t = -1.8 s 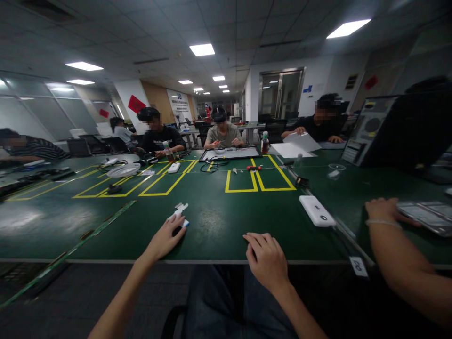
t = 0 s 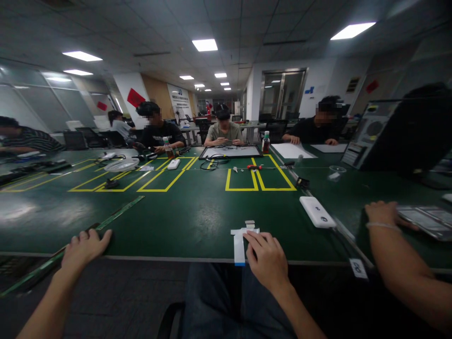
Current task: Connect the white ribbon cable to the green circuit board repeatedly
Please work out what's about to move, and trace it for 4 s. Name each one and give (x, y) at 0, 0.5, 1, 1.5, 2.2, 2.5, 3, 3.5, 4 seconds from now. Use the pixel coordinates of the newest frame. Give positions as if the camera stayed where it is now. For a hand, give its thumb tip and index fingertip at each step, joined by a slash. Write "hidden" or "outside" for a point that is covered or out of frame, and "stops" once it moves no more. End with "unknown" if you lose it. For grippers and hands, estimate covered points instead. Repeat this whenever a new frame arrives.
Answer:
long green circuit board: (162, 222) (188, 216) (228, 219) (233, 216) stops
right hand: (252, 245)/(244, 234) (252, 245)/(243, 234) (251, 245)/(243, 236) (249, 239)/(242, 230) (248, 236)/(242, 224) stops

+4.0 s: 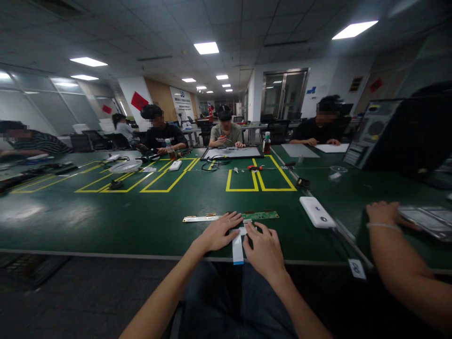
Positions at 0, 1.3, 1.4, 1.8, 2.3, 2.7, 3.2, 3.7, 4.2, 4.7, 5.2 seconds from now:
white ribbon cable: (238, 239) (239, 239) (239, 239) (226, 227) (158, 221) (152, 221) (148, 219) (145, 221) (152, 220) (177, 219) (234, 236)
long green circuit board: (232, 218) (231, 217) (231, 217) (210, 213) (122, 237) (114, 243) (113, 240) stops
left hand: (240, 233)/(246, 219) (242, 242)/(251, 227) (242, 241)/(250, 226) (226, 224)/(231, 215) (155, 219)/(154, 213) (150, 220)/(144, 215) (144, 219)/(140, 216) (141, 219)/(137, 218) (149, 220)/(140, 217) (181, 225)/(180, 220) (234, 251)/(241, 229)
right hand: (247, 237)/(243, 225) (255, 238)/(251, 242) (254, 238)/(251, 242) (255, 238)/(252, 243) (254, 238)/(251, 242) (253, 238)/(251, 242) (254, 238)/(251, 242) (253, 238)/(251, 242) (254, 238)/(251, 242) (254, 238)/(251, 241) (249, 242)/(242, 226)

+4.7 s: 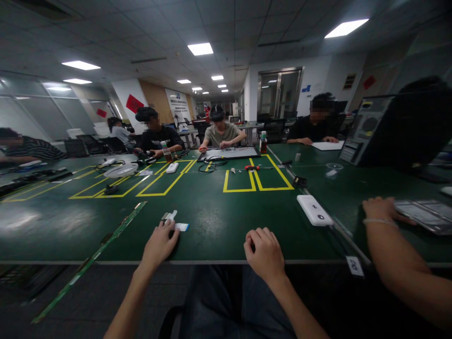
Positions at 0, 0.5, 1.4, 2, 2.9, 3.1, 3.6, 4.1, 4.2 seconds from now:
white ribbon cable: (174, 223) (231, 238) (230, 242) (230, 242) (231, 248) stops
long green circuit board: (105, 247) (105, 247) (99, 251) (155, 225) (220, 222) stops
left hand: (177, 228)/(177, 224) (231, 254)/(238, 230) (141, 229)/(120, 227) (172, 227)/(165, 216) (227, 237)/(230, 217) (229, 237)/(232, 218) (231, 244)/(236, 225) stops
right hand: (251, 239)/(248, 242) (246, 243)/(239, 227) (244, 243)/(237, 232) (245, 243)/(237, 232) (245, 245)/(235, 235) (245, 245)/(236, 232) stops

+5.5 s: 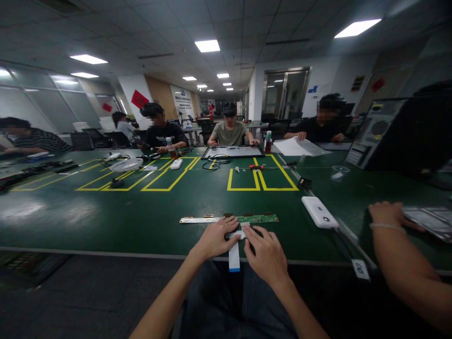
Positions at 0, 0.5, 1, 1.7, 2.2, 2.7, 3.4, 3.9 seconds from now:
right hand: (248, 240)/(242, 227) (249, 240)/(242, 228) (249, 240)/(242, 229) (249, 240)/(242, 229) (250, 239)/(243, 228) (250, 239)/(243, 227) (252, 240)/(244, 228) (258, 242)/(249, 238)

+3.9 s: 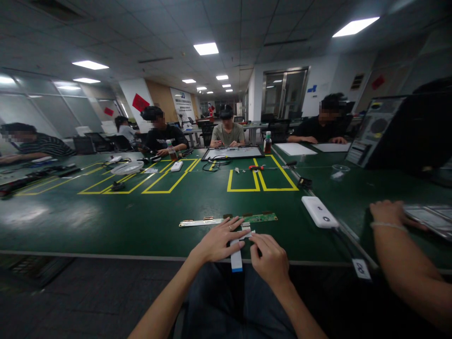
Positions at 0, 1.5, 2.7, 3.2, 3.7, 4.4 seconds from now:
white ribbon cable: (237, 245) (135, 228) (137, 228) (133, 229) (206, 223) (238, 234)
long green circuit board: (228, 220) (105, 238) stops
left hand: (244, 246)/(252, 231) (130, 224)/(131, 219) (137, 225)/(130, 224) (162, 223)/(150, 222) (216, 247)/(217, 228) (247, 270)/(255, 247)
right hand: (258, 243)/(248, 239) (260, 244)/(249, 241) (260, 245)/(250, 242) (260, 246)/(250, 242) (257, 244)/(248, 241) (250, 239)/(242, 231)

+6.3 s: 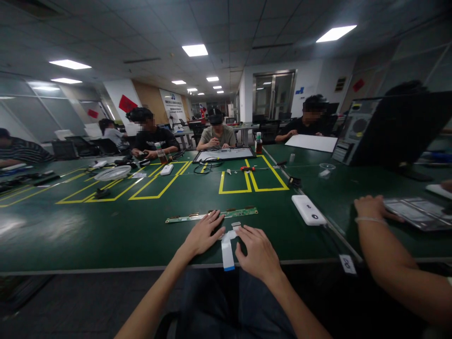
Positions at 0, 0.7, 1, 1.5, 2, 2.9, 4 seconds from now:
long green circuit board: (213, 216) (217, 218) (221, 220) stops
left hand: (225, 230)/(225, 215) (226, 237)/(229, 221) (227, 240)/(232, 223) (227, 240)/(233, 224) (228, 238)/(233, 223) (228, 237)/(233, 223) (231, 244)/(242, 232)
right hand: (240, 244)/(234, 232) (238, 244)/(233, 228) (238, 244)/(233, 229) (238, 242)/(233, 228) (238, 242)/(234, 228) (240, 242)/(229, 232) (241, 252)/(228, 250)

